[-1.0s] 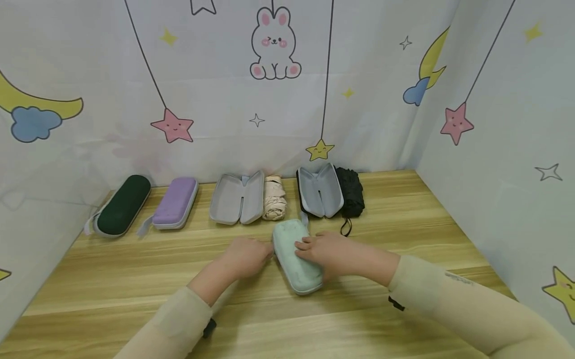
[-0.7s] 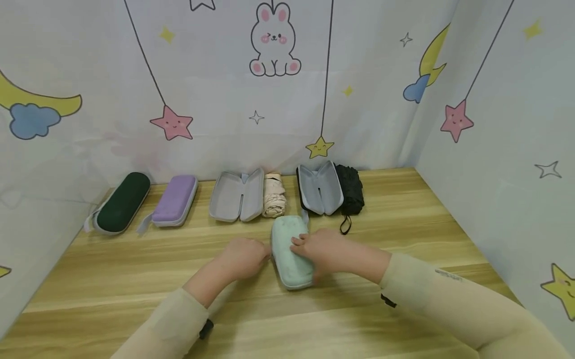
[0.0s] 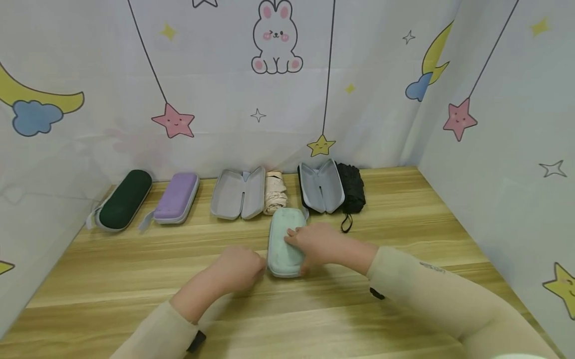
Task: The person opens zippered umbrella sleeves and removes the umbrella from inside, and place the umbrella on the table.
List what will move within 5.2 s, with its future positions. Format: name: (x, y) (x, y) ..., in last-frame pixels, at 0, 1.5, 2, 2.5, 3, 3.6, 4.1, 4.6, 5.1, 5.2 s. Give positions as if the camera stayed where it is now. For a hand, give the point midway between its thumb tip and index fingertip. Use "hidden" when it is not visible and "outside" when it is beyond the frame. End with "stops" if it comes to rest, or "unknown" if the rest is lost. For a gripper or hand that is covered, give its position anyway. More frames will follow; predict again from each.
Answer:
left hand: (255, 270) (260, 268) (264, 237) (266, 228) (265, 240) (264, 239) (263, 242) (261, 247) stops
right hand: (287, 254) (284, 267) (285, 281) (279, 284) (290, 285) (291, 280) (304, 275) (315, 264) (312, 258) (311, 256)

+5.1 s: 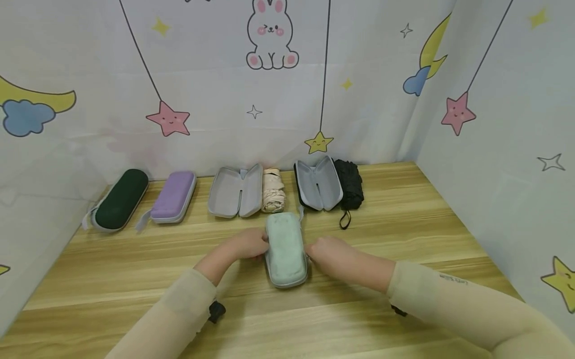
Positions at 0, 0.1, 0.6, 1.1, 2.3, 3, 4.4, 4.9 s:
mint green zippered case: (287, 249) (286, 250) (286, 250) (286, 251) (286, 251) (289, 250) (300, 249) (299, 249)
light blue folded umbrella: hidden hidden hidden hidden hidden (283, 266) (290, 254) (290, 254)
left hand: (259, 248) (258, 248) (258, 249) (258, 251) (263, 252) (264, 252) (267, 261) (268, 260)
right hand: (310, 256) (310, 253) (305, 241) (303, 231) (274, 275) (279, 267) (285, 245) (275, 247)

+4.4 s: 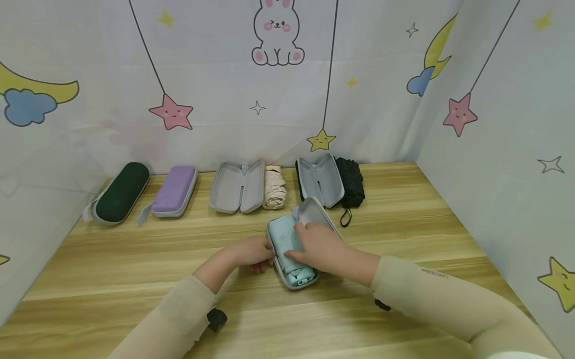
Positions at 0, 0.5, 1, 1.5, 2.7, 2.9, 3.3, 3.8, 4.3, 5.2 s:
mint green zippered case: (301, 246) (301, 246) (303, 246) (303, 245) (304, 245) (305, 244) (306, 245) (315, 249) (320, 250) (345, 255)
light blue folded umbrella: (291, 251) (291, 251) (293, 251) (293, 250) (326, 222) (341, 219) (356, 233) (354, 239) (353, 239) (379, 242)
left hand: (268, 257) (269, 257) (271, 258) (272, 259) (270, 240) (270, 237) (272, 235) (284, 238) (287, 242) (309, 253)
right hand: (286, 242) (277, 243) (281, 240) (279, 242) (319, 211) (332, 209) (345, 221) (342, 227) (339, 232) (363, 237)

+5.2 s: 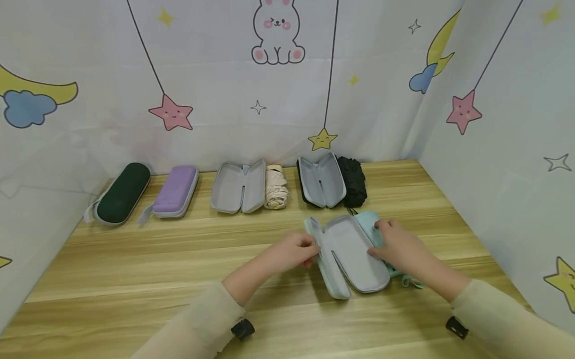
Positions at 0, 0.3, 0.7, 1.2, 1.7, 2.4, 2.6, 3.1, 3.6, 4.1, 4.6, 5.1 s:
mint green zippered case: (347, 255) (361, 255) (382, 251) (404, 245) (412, 231) (405, 202) (402, 197) (400, 185) stops
light blue folded umbrella: (381, 242) (393, 241) (411, 237) (432, 231) (440, 219) (432, 196) (429, 192) (425, 181) (420, 174) (421, 175) (424, 171) hidden
left hand: (310, 253) (311, 252) (309, 250) (305, 248) (304, 241) (301, 229) (299, 229) (299, 228) (288, 227) (278, 225) (275, 226) (259, 225)
right hand: (365, 237) (377, 235) (395, 232) (415, 226) (423, 215) (416, 193) (415, 189) (412, 180) (410, 176) (411, 178) (418, 176) (415, 172)

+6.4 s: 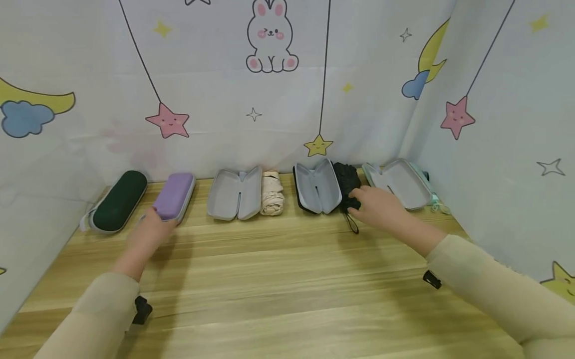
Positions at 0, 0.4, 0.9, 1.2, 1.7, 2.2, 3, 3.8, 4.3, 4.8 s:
purple zippered case: (173, 197) (173, 197) (175, 198) (176, 198) (181, 200) (178, 208) (170, 222) (173, 236) (181, 244) (193, 248)
right hand: (344, 204) (322, 227) (301, 242) (286, 248) (270, 251) (255, 248) (230, 245) (221, 239) (214, 235) (206, 237)

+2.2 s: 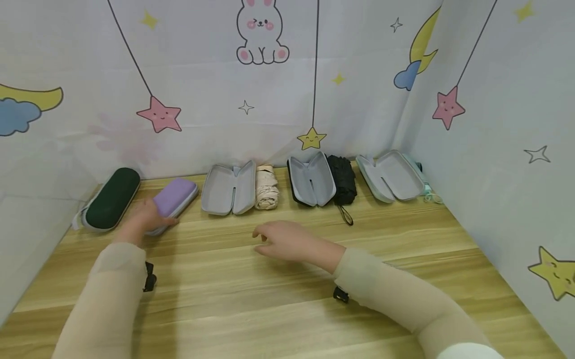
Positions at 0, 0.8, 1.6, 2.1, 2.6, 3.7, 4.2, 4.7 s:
purple zippered case: (171, 203) (163, 217) (166, 231) (174, 239) (187, 242) (227, 240) (246, 237) (262, 235)
left hand: (161, 209) (154, 222) (158, 236) (167, 242) (183, 243) (222, 236) (240, 234) (257, 232)
right hand: (250, 242) (224, 239) (215, 234) (208, 230) (201, 232) (238, 232) (258, 230) (275, 230)

